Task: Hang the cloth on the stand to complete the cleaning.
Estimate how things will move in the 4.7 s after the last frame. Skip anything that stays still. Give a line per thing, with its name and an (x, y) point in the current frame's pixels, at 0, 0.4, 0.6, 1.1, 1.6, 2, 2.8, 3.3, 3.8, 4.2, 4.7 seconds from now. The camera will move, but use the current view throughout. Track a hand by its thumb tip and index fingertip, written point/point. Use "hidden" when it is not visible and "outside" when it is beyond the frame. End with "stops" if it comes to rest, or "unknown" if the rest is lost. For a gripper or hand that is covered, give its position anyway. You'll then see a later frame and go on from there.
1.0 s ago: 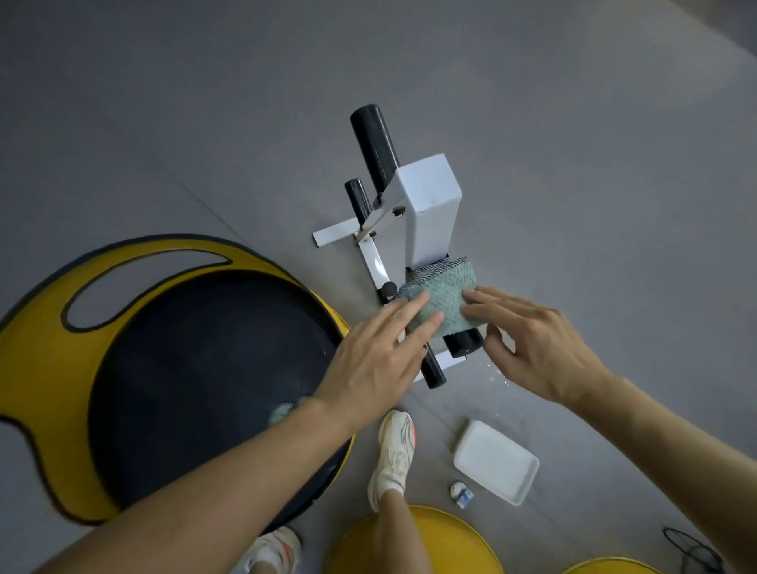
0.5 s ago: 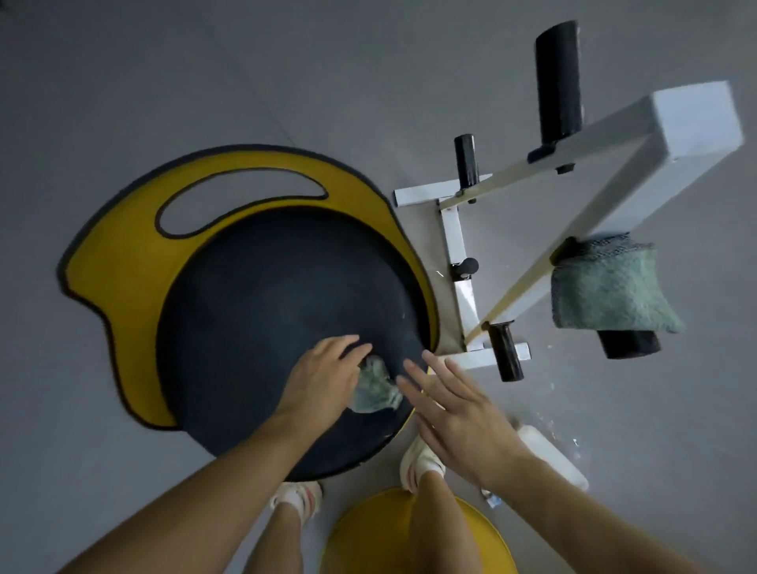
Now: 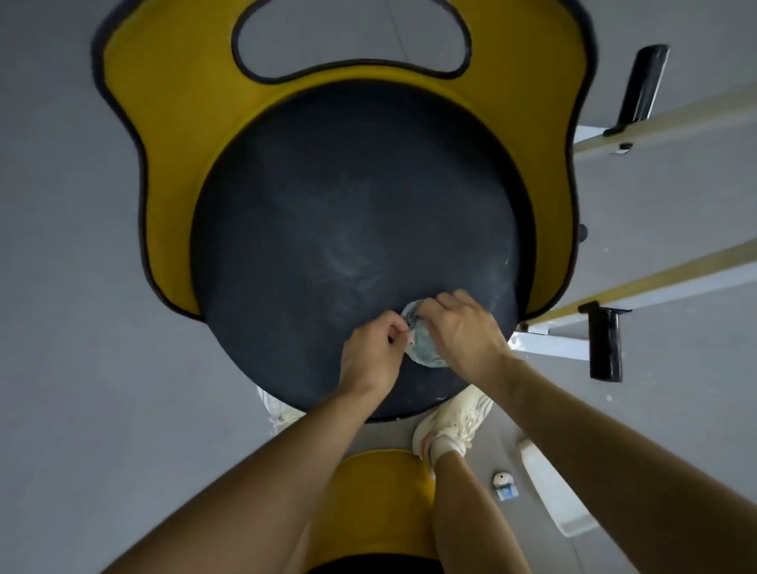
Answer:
light green cloth: (422, 335) (400, 307) (357, 264) (321, 204) (316, 215) (288, 157) (327, 260) (314, 264) (325, 284) (328, 285) (326, 262)
left hand: (406, 332)/(406, 332) (386, 285)/(386, 283) (342, 241)/(342, 243) (323, 199)/(329, 179) (275, 193)/(276, 204) (244, 152)/(244, 162) (305, 211)/(308, 192) (270, 251)/(271, 246) (313, 297)/(323, 250) (276, 280)/(289, 249) (284, 244)/(279, 238)
right hand: (439, 334)/(430, 322) (394, 271)/(397, 274) (379, 249)/(374, 239) (350, 222)/(333, 216) (379, 219)/(368, 211) (391, 171)/(370, 173) (336, 224)/(328, 220) (388, 269)/(368, 256) (346, 315)/(345, 270) (388, 280)/(364, 268) (389, 270)/(374, 246)

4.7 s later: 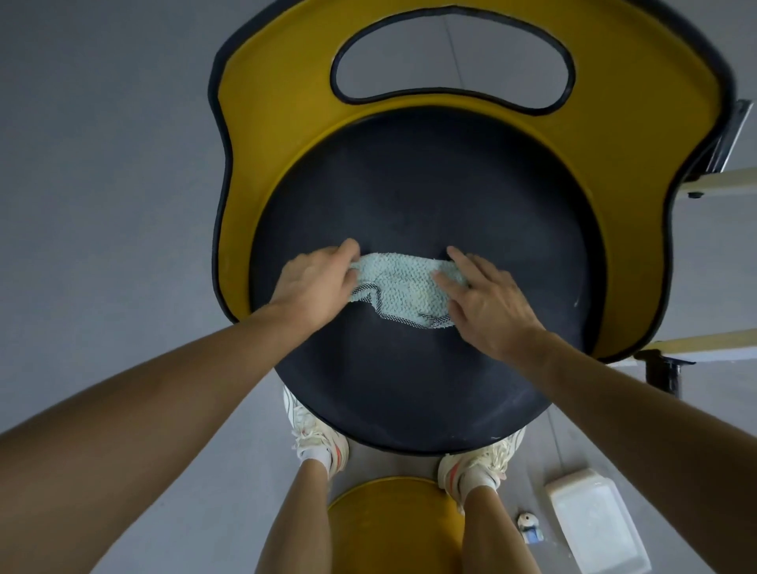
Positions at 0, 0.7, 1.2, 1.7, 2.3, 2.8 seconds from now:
light green cloth: (403, 289) (435, 291) (430, 306) outside outside outside
left hand: (356, 265)/(352, 259) (407, 299)/(433, 271) (420, 285)/(421, 284) outside outside outside
right hand: (456, 301)/(441, 274) (459, 304)/(451, 283) (452, 293)/(449, 299) outside outside outside

